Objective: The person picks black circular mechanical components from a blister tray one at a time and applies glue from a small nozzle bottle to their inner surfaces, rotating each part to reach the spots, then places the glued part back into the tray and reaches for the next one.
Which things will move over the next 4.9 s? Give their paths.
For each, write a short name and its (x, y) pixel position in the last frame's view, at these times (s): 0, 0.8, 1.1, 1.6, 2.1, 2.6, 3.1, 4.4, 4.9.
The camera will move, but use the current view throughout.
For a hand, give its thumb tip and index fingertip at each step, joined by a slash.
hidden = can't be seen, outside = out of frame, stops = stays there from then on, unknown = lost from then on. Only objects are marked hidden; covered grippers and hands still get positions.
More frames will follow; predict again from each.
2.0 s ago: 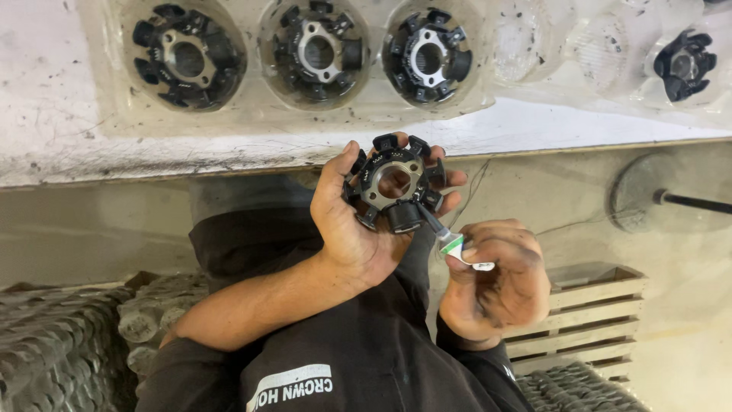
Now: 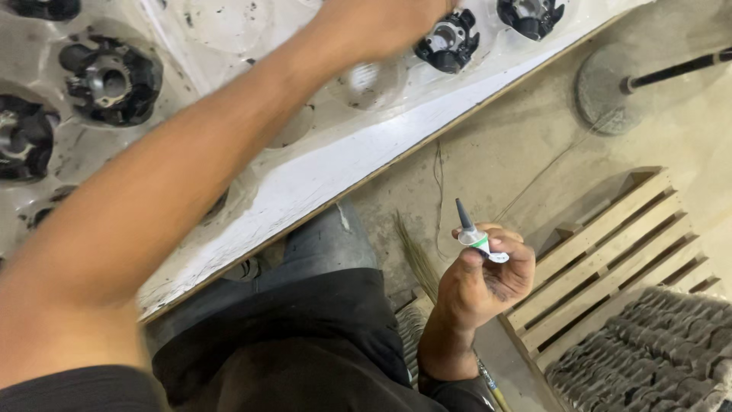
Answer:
small glue tube with nozzle: (474, 237) (301, 334) (297, 326) (293, 333) (276, 320) (266, 305) (280, 305) (415, 252) (429, 235)
black circular stator core: hidden (261, 259) (265, 264) (265, 264) (199, 219) (210, 273) (227, 251) hidden hidden
right hand: (472, 253)/(491, 245) (295, 328)/(320, 336) (306, 316)/(306, 334) (288, 324)/(305, 336) (268, 330)/(306, 320) (267, 301)/(285, 308) (274, 299)/(298, 308) (416, 253)/(434, 255) (428, 238)/(446, 243)

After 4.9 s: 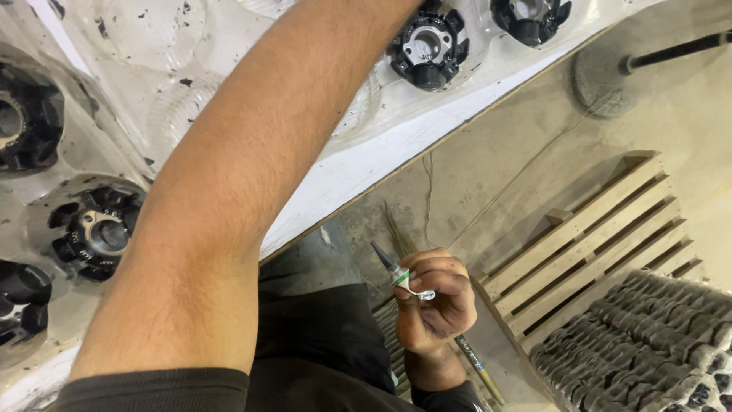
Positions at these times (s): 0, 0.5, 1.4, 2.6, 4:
small glue tube with nozzle: (399, 276) (429, 291) (272, 393) outside (229, 411)
black circular stator core: hidden (495, 32) (128, 406) outside (149, 362)
right hand: (398, 279)/(418, 285) (424, 298)/(446, 303) (272, 393)/(286, 404) (238, 409)/outside outside/(253, 411)

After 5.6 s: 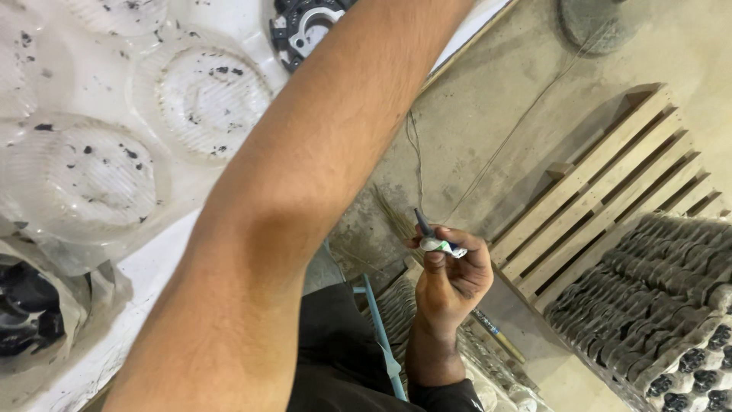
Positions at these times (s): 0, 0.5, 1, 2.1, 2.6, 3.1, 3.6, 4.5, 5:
small glue tube with nozzle: (433, 243) (412, 240) (424, 260) (259, 343) outside outside outside outside outside
right hand: (436, 250)/(446, 235) (408, 246)/(423, 228) (419, 267)/(435, 250) (261, 365)/(263, 319) outside outside outside outside outside

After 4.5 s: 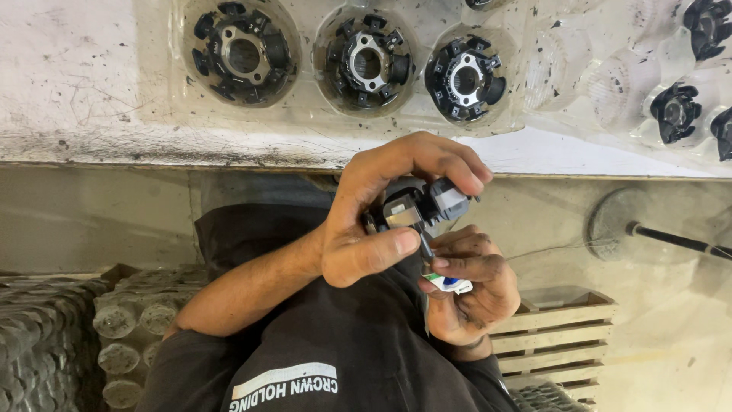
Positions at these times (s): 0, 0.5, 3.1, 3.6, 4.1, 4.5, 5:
small glue tube with nozzle: (441, 278) (461, 277) (506, 192) (515, 164) (544, 186) (517, 247) (505, 250)
black circular stator core: (417, 206) (414, 189) hidden hidden outside stops
black circular stator core: hidden hidden hidden hidden outside (541, 153) (487, 191)
left hand: (399, 241)/(454, 192) (353, 139)/(425, 139) unknown
right hand: (422, 271)/(444, 268) (445, 273)/(473, 264) (490, 171)/(520, 169) (502, 159)/(531, 159) (535, 188)/(557, 177) (509, 243)/(513, 230) (498, 249)/(489, 235)

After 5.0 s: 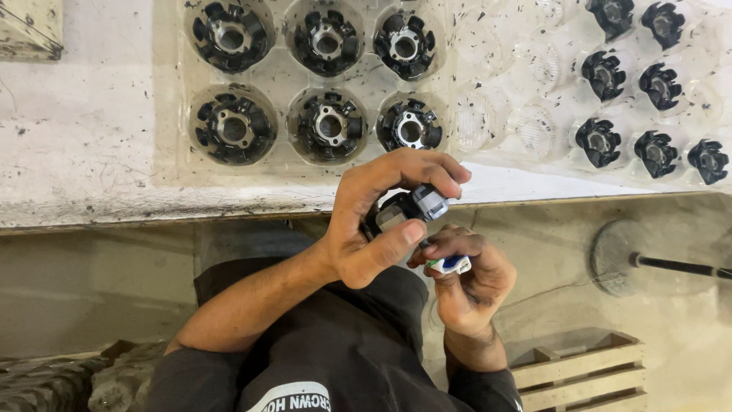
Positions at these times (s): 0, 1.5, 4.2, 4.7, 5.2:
small glue tube with nozzle: (446, 264) (462, 269) hidden (464, 186) (476, 179)
black circular stator core: (406, 209) (394, 194) hidden hidden hidden
left hand: (411, 232)/(439, 195) (356, 176)/(401, 152) unknown
right hand: (437, 263)/(434, 254) (450, 262)/(459, 257) (451, 199)/(463, 190) (460, 192)/(477, 174) (474, 185)/(490, 168)

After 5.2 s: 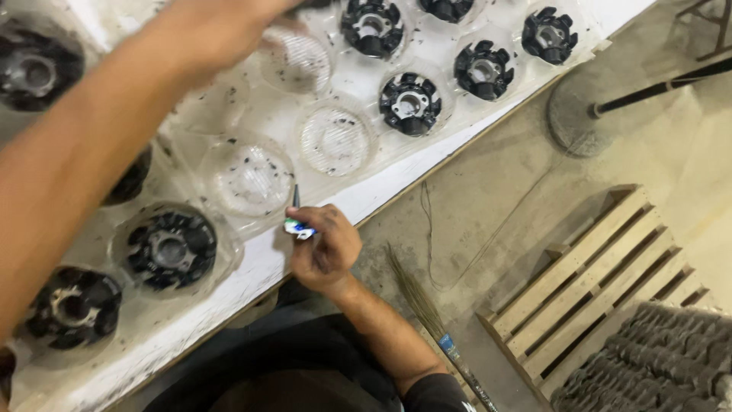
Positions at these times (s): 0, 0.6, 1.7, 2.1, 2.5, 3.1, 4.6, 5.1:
small glue tube with nozzle: (297, 225) (289, 301) outside outside outside (279, 401) (338, 220) (314, 252)
black circular stator core: hidden (69, 400) outside outside outside (165, 390) hidden hidden
right hand: (306, 226)/(299, 211) (290, 303)/(281, 287) outside/(266, 409) outside outside/(263, 408) (262, 404)/(275, 387) (342, 226)/(334, 208) (318, 251)/(312, 231)

